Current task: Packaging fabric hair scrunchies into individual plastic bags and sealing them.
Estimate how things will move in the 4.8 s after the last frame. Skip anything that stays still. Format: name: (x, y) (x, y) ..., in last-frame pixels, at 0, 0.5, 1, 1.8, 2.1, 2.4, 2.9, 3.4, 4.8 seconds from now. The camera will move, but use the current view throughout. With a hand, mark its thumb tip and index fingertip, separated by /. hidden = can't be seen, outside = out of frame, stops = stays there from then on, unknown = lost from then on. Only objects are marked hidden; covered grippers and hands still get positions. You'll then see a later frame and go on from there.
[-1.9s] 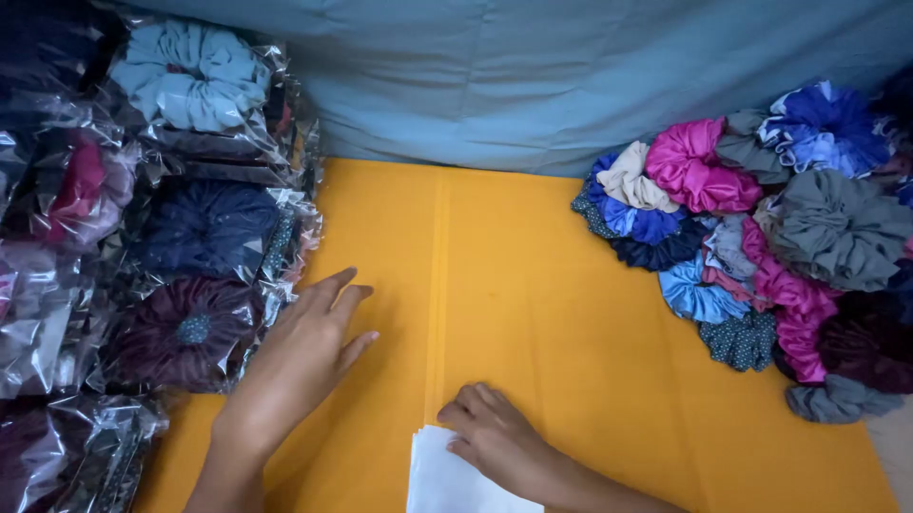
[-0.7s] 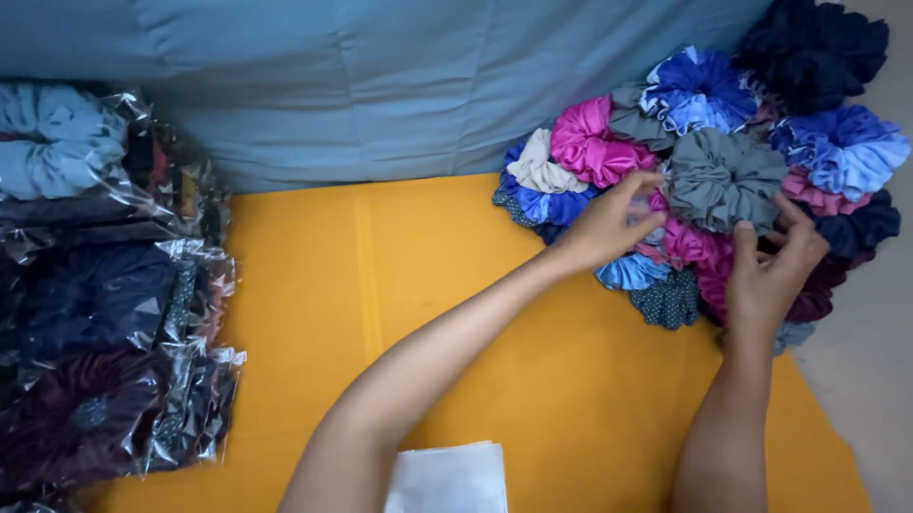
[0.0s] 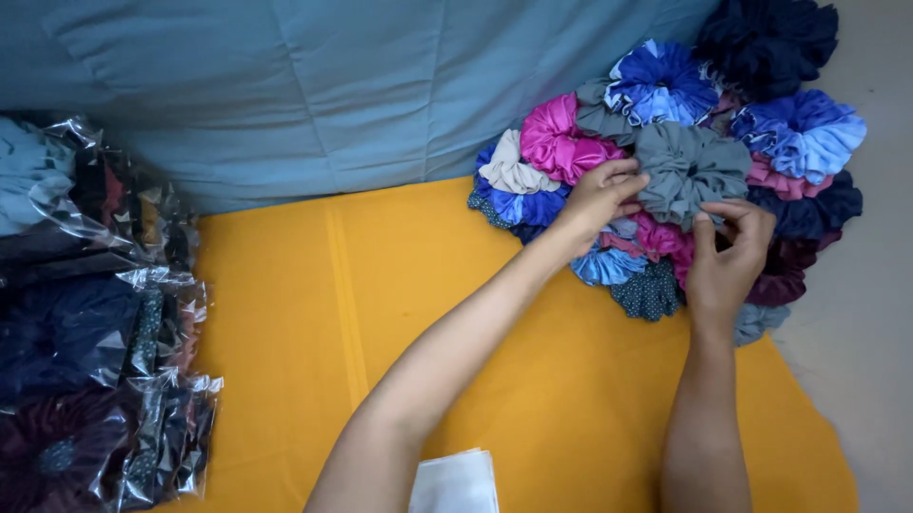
grey fabric scrunchie: (690, 172) (593, 206) (442, 279) (406, 292) (402, 294) (401, 284) stops
left hand: (648, 177)/(642, 163) (552, 167)/(548, 185) (420, 295)/(418, 237) (391, 322)/(385, 313) (380, 338)/(400, 319) (390, 329)/(395, 325) (399, 328)/(393, 327) (406, 342)/(401, 325) (396, 331)/(400, 324)
right hand: (703, 210)/(708, 209) (629, 230)/(629, 224) (490, 283)/(485, 279) (431, 322)/(425, 318) (408, 348)/(411, 340) (440, 319)/(438, 318) stops

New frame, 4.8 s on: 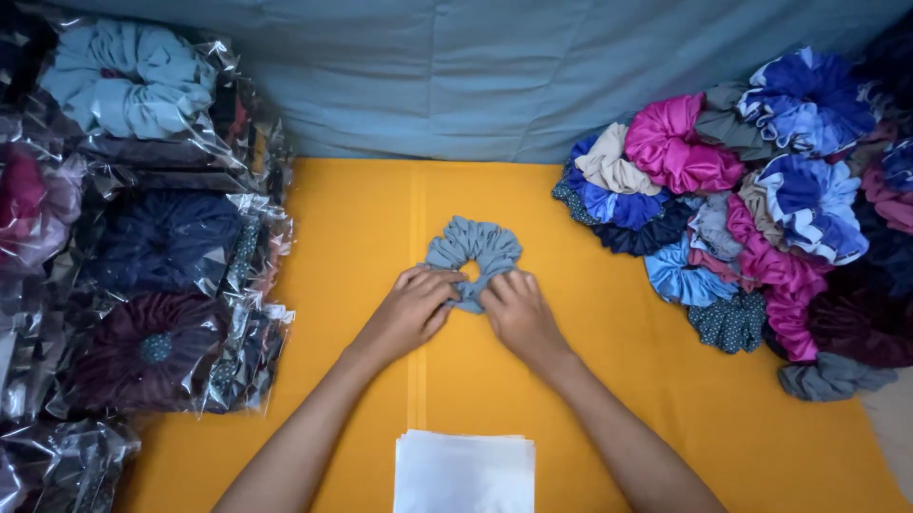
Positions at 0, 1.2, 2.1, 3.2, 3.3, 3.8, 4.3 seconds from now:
right hand: (486, 304)/(486, 302) (498, 298)/(492, 294) (477, 313)/(475, 305) (472, 310)/(465, 297) (482, 302)/(478, 297) (473, 315)/(471, 305) (490, 297)/(487, 299)

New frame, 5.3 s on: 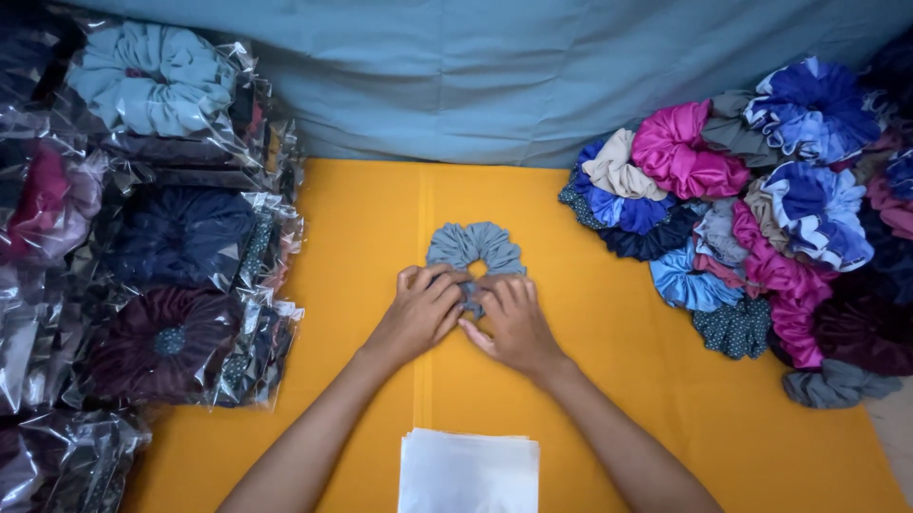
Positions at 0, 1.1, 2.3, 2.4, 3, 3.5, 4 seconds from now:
right hand: (466, 323)/(473, 300) (488, 310)/(490, 303) (471, 324)/(474, 304) (464, 328)/(467, 307) (482, 318)/(482, 306) (478, 322)/(483, 305) (499, 300)/(492, 298)

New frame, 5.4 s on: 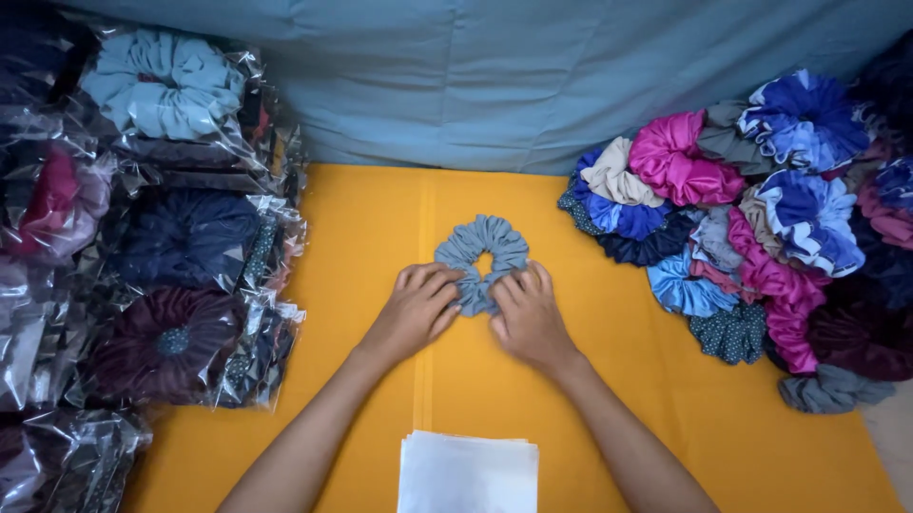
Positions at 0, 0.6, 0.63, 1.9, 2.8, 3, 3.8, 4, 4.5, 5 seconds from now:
left hand: (460, 308)/(458, 299) (459, 316)/(467, 294) (457, 318)/(467, 292) (448, 303)/(449, 299) (453, 295)/(454, 291) (454, 296)/(455, 292) (456, 298)/(453, 298) (458, 302)/(454, 301) (462, 319)/(463, 292) (451, 289)/(460, 284)
right hand: (495, 310)/(493, 300) (497, 305)/(487, 298) (492, 312)/(483, 301) (503, 298)/(504, 299) (504, 294)/(507, 293) (500, 299)/(495, 294) (508, 301)/(508, 297) (488, 319)/(504, 297) (480, 320)/(487, 307) (473, 324)/(471, 276)

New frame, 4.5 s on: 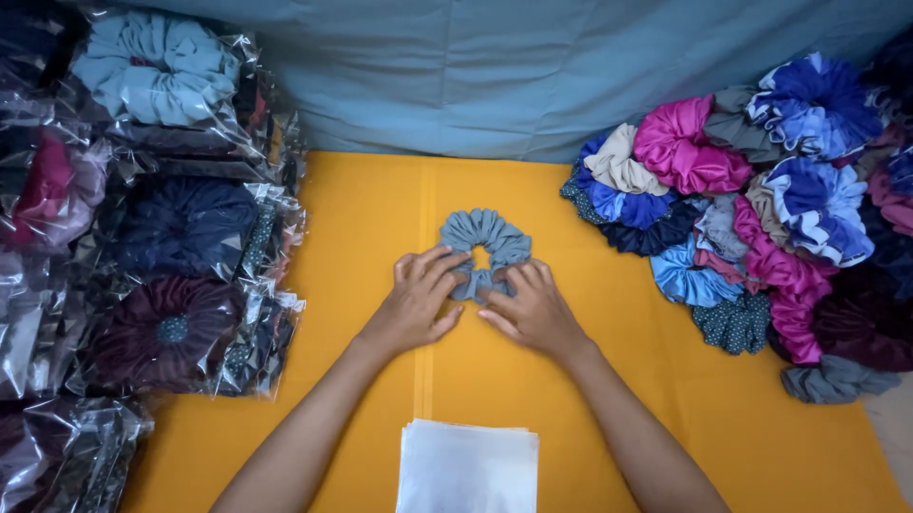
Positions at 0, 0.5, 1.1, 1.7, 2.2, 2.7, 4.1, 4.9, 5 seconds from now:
grey fabric scrunchie: (482, 252) (484, 255) (483, 260) (483, 260) (501, 265) (540, 288) (554, 302) (474, 339) (474, 338)
clear plastic bag: hidden hidden (469, 461) (469, 421) (453, 357) (461, 284) (455, 256) (453, 241) (450, 238)
left hand: (462, 311)/(463, 283) (451, 280)/(460, 275) (449, 451)/(445, 412) (447, 384)/(453, 394) (421, 333)/(424, 338) (409, 284)/(431, 269) (457, 301)/(455, 288) (458, 279)/(458, 279) (457, 276)/(458, 275)
right hand: (480, 311)/(487, 298) (473, 315)/(471, 267) (502, 457)/(497, 424) (498, 378)/(493, 380) (527, 290)/(476, 286) (544, 291)/(525, 263) (563, 291)/(558, 272) (474, 323)/(466, 307) (477, 320)/(469, 305)

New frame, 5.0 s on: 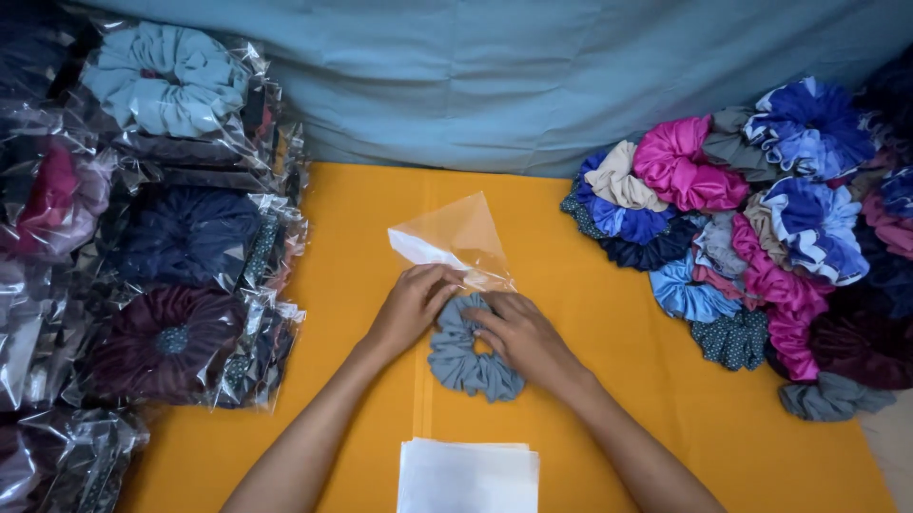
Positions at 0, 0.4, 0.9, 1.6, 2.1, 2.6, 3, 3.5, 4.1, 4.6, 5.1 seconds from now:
grey fabric scrunchie: (474, 349) (479, 334) (485, 310) (484, 298) (481, 301) (483, 290) (480, 279) (481, 280) (478, 271) (483, 264) (484, 259)
clear plastic bag: (451, 249) (452, 244) (471, 236) (476, 239) (463, 251) (466, 247) (476, 246) (469, 248) (472, 251) (478, 253) (480, 253)
left hand: (457, 287)/(458, 286) (467, 292)/(465, 294) (456, 282)/(447, 263) (459, 298)/(454, 274) (446, 284)/(429, 278) (444, 274)/(431, 269) (463, 288)/(441, 272) (459, 290)/(441, 274) (456, 278)/(450, 273) (452, 280)/(457, 267) (452, 287)/(460, 272)
right hand: (476, 332)/(468, 316) (481, 317)/(496, 282) (486, 293)/(508, 251) (490, 283)/(519, 239) (498, 294)/(511, 247) (516, 299)/(521, 238) (507, 282)/(520, 253) (510, 280)/(512, 259) (510, 276)/(512, 256) (489, 295)/(481, 281) (462, 293)/(457, 251)

